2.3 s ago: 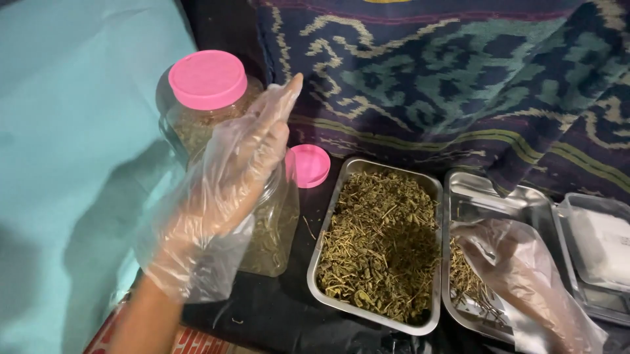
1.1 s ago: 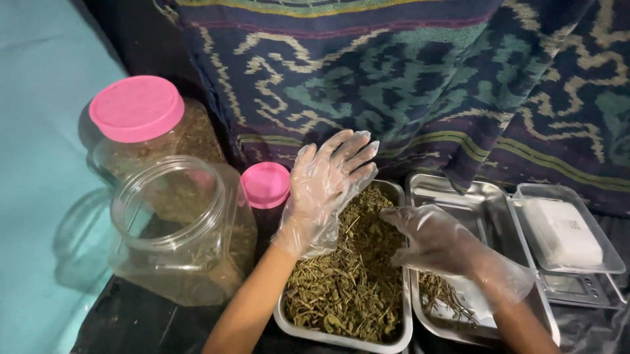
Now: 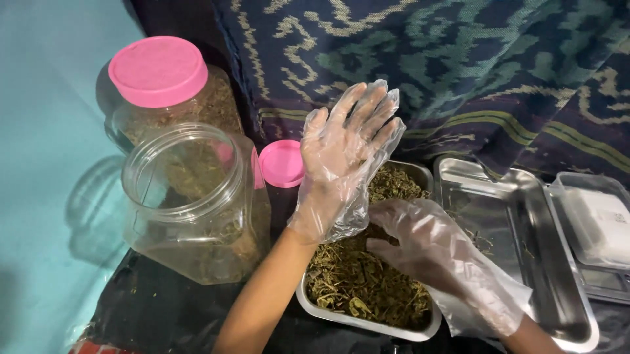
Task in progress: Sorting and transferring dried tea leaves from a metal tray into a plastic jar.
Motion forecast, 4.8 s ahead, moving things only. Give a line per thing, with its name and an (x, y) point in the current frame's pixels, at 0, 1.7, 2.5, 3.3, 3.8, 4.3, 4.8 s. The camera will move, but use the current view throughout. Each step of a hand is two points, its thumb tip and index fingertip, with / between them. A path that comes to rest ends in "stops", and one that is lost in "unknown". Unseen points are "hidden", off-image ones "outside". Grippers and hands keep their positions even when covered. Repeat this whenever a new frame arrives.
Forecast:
handful of dried tea leaves: hidden (375, 212) (379, 234) (386, 235) stops
left hand: (324, 107)/(363, 88) (318, 115)/(356, 93) (365, 185)/(412, 185) (373, 186)/(423, 190) (375, 186)/(426, 186) (376, 186)/(425, 187) (373, 181)/(425, 183)
right hand: (371, 241)/(374, 209) (386, 221)/(392, 214) (425, 201)/(413, 185) (463, 214)/(424, 209) (451, 191)/(419, 196) (435, 226)/(405, 219) (494, 217)/(484, 215)

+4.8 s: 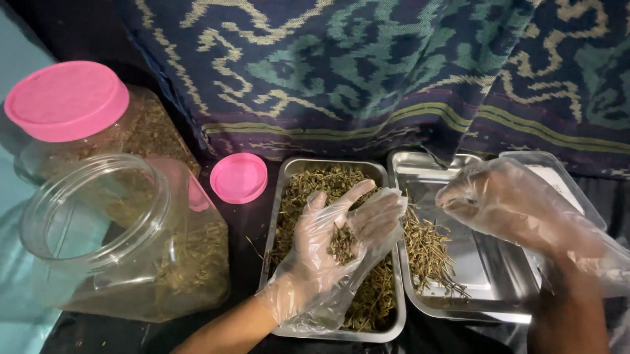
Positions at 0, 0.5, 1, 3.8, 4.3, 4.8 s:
handful of dried tea leaves: (343, 244) (343, 246) (341, 246) (346, 252) (344, 251) (343, 259)
right hand: (444, 207)/(435, 206) (401, 223)/(404, 215) (392, 269)/(368, 236) (406, 221)/(383, 215) (464, 196)/(464, 173) (418, 215)/(366, 231)

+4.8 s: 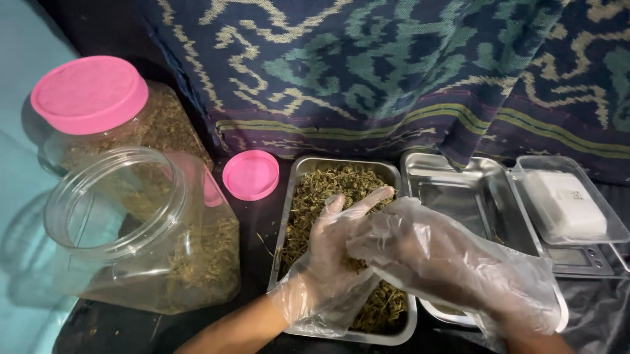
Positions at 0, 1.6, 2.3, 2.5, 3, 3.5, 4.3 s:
handful of dried tea leaves: (355, 262) (358, 250) (359, 251) (358, 252) (360, 248) (355, 248) (353, 248)
left hand: (339, 196)/(392, 192) (342, 201)/(379, 194) (341, 199)/(379, 208) (340, 198)/(383, 199) (341, 198)/(383, 202) (337, 193)/(389, 188) (339, 195)/(390, 189)
right hand: (434, 221)/(380, 234) (374, 236)/(375, 199) (366, 228)/(366, 203) (361, 228)/(350, 221) (377, 219)/(366, 210) (454, 224)/(441, 214) (384, 267)/(363, 261)

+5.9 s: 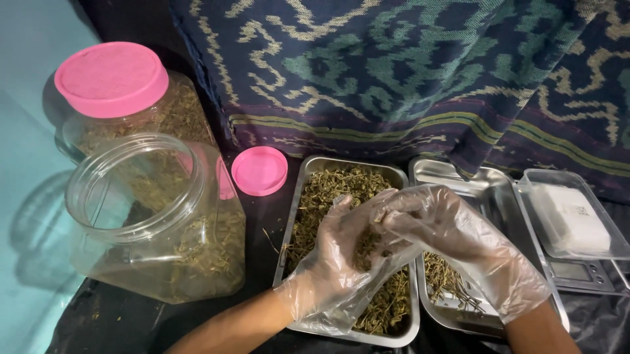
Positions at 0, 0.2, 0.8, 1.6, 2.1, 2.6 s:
handful of dried tea leaves: (367, 246) (368, 247) (364, 244) (367, 245) (369, 248) (361, 258)
right hand: (431, 202)/(393, 215) (398, 222)/(391, 230) (465, 231)/(452, 223) (465, 237)/(450, 231) (410, 250)/(414, 244) (430, 234)/(382, 254)

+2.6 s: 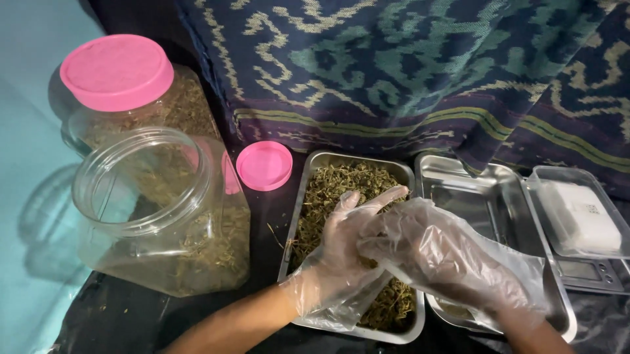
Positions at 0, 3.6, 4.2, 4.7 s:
handful of dried tea leaves: (365, 254) (373, 241) stops
right hand: (435, 231)/(386, 250) (462, 197)/(386, 202) (473, 236)/(470, 240) (462, 242)/(458, 237)

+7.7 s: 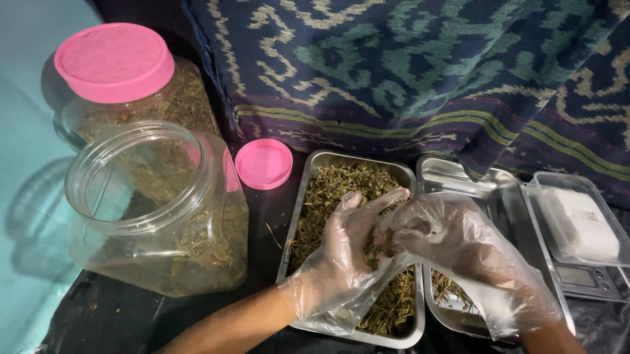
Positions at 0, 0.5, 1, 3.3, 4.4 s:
right hand: (425, 246)/(440, 206) (397, 225)/(401, 215) (406, 224)/(406, 211) (403, 254)/(394, 234) (465, 241)/(462, 241)

